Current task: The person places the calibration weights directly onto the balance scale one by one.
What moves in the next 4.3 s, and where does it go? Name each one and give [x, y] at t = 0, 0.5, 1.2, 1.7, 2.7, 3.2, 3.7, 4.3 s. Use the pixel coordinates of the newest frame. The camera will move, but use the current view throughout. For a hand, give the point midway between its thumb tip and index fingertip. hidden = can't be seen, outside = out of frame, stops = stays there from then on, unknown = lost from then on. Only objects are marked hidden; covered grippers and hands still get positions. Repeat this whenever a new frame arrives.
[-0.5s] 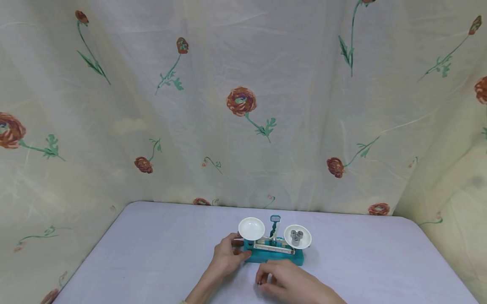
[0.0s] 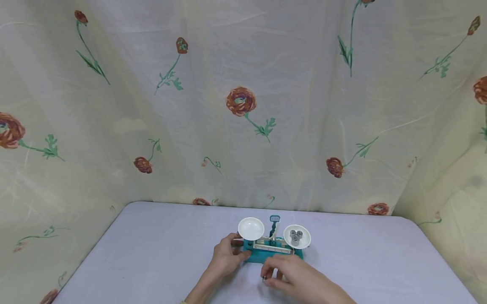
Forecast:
small silver calibration weight: [264, 279] [269, 273] [279, 262] [287, 252] [297, 239] [300, 235] [299, 239] [299, 240]
right hand: [267, 272] [272, 265] [280, 255] [287, 245] [299, 234] stops

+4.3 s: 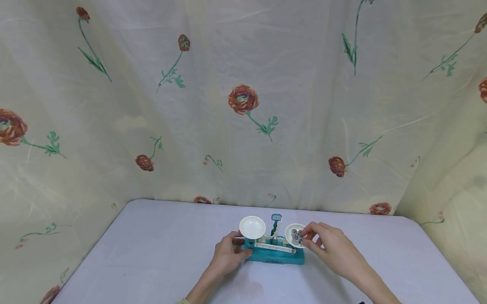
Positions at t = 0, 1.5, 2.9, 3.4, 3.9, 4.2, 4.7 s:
left hand: [254, 236] [254, 236] [248, 243] [259, 280] [260, 301] stops
right hand: [303, 235] [315, 215] [306, 239] stops

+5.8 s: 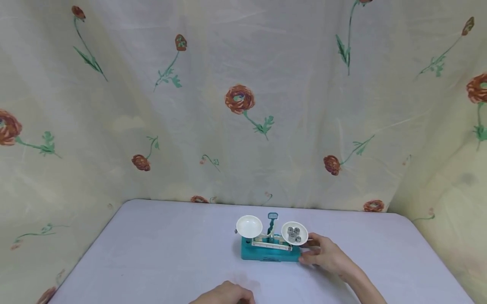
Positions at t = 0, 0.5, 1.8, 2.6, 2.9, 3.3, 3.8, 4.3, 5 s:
large silver calibration weight: hidden hidden [246, 282] [242, 257] [243, 252] [244, 241] [241, 230] [240, 221] [245, 216]
left hand: [257, 303] [257, 302] [253, 276] [250, 252] [251, 247] [252, 236] [248, 225] [247, 217] [252, 211]

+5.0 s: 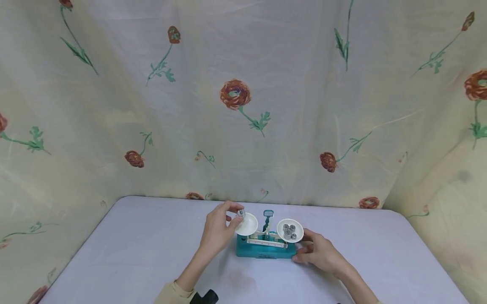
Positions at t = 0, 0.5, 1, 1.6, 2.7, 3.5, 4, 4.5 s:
left hand: [248, 209] [248, 210] [248, 209] [246, 210] [262, 236] [263, 280] [258, 297] [259, 301]

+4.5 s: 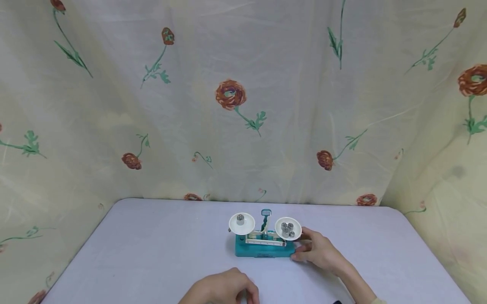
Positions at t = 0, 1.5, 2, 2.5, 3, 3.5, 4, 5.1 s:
tiny silver calibration weight: hidden hidden [258, 293] [256, 280] [254, 274] [251, 266] [251, 259] [237, 225]
left hand: [258, 301] [264, 294] [264, 285] [262, 275] [261, 268] [258, 260] [258, 254] [245, 222]

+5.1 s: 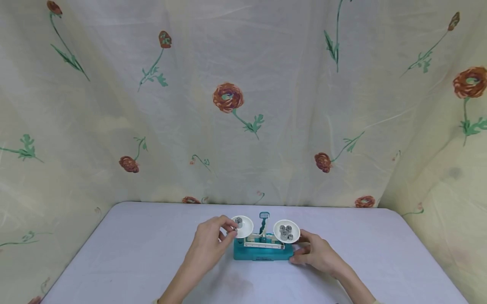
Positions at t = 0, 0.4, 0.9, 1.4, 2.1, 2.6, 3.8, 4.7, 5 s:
left hand: [243, 225] [242, 223] [242, 222] [242, 223] [251, 232] [257, 241] [272, 271] [283, 292] [287, 298]

